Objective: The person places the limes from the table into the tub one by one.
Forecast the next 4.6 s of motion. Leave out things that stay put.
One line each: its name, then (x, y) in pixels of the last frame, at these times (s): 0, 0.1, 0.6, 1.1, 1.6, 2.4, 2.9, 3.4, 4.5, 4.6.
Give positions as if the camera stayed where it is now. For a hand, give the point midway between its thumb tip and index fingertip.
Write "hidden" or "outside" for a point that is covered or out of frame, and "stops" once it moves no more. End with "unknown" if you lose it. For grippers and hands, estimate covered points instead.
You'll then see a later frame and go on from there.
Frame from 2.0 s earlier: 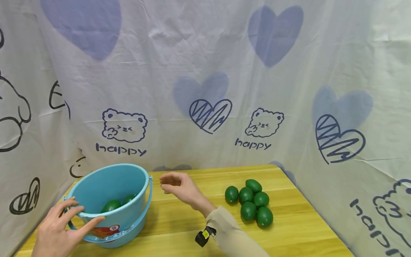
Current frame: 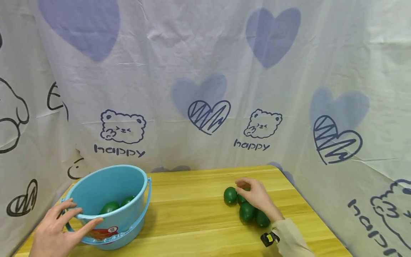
green lime: (263, 219) (263, 219) (263, 219) (263, 219) (263, 217) (270, 203) (259, 193) (242, 185) (205, 180) (202, 180)
right hand: (232, 183) (234, 183) (249, 188) (255, 206) (256, 210) (261, 200) (249, 188) (233, 182) (197, 178) (194, 178)

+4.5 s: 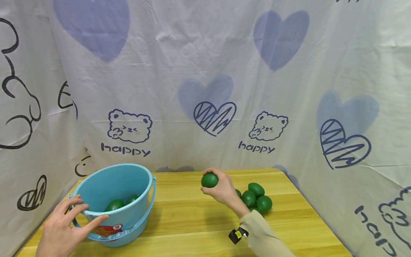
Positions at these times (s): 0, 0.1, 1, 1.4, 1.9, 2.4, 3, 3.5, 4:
green lime: (210, 181) (207, 180) (177, 174) (164, 173) (148, 177) hidden hidden hidden hidden
right hand: (201, 179) (198, 179) (170, 174) (158, 173) (143, 175) (140, 176) (143, 177) (151, 183) (168, 185)

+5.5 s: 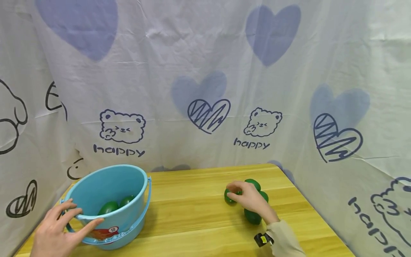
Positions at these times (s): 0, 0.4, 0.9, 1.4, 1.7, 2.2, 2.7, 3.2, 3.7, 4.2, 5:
green lime: (252, 216) (252, 216) (252, 216) (247, 214) (242, 215) (241, 210) (238, 206) (225, 199) (211, 191) (193, 184) (157, 179)
right hand: (224, 187) (238, 196) (243, 204) (239, 209) (233, 212) (233, 209) (231, 205) (215, 197) (200, 189) (188, 181) (152, 177)

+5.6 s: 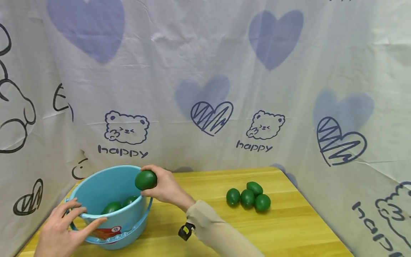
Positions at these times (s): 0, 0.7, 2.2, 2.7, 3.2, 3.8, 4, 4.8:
green lime: (146, 181) (119, 194) hidden hidden hidden hidden hidden hidden
green lime: (233, 197) (233, 197) (233, 197) (233, 197) (233, 197) (227, 196) (226, 197) (217, 195)
right hand: (143, 179) (138, 178) (196, 183) (215, 187) (223, 190) (221, 193) (220, 194) (211, 194)

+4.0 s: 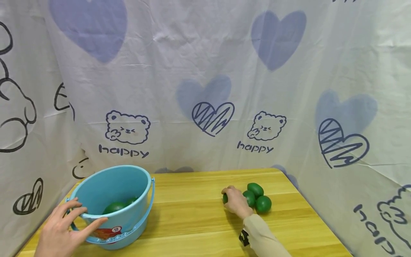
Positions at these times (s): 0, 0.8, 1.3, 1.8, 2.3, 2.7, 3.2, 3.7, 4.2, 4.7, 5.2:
green lime: (227, 198) (218, 196) (205, 191) (187, 189) (171, 183) (156, 181) (145, 180) (143, 181) hidden hidden hidden
right hand: (221, 195) (212, 194) (199, 191) (181, 188) (164, 183) (151, 181) (142, 179) (139, 179) (137, 181) (140, 181) (154, 180)

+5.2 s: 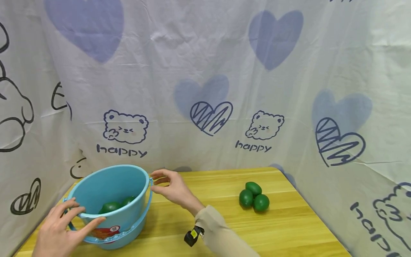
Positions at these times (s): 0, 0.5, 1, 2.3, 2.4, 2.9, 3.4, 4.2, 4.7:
green lime: (261, 203) (261, 203) (261, 203) (261, 203) (261, 203) (261, 203) (261, 201) (266, 193) (257, 187)
right hand: (152, 179) (173, 181) (193, 181) (248, 184) (251, 187) (252, 195) (255, 197) (258, 187) (248, 180)

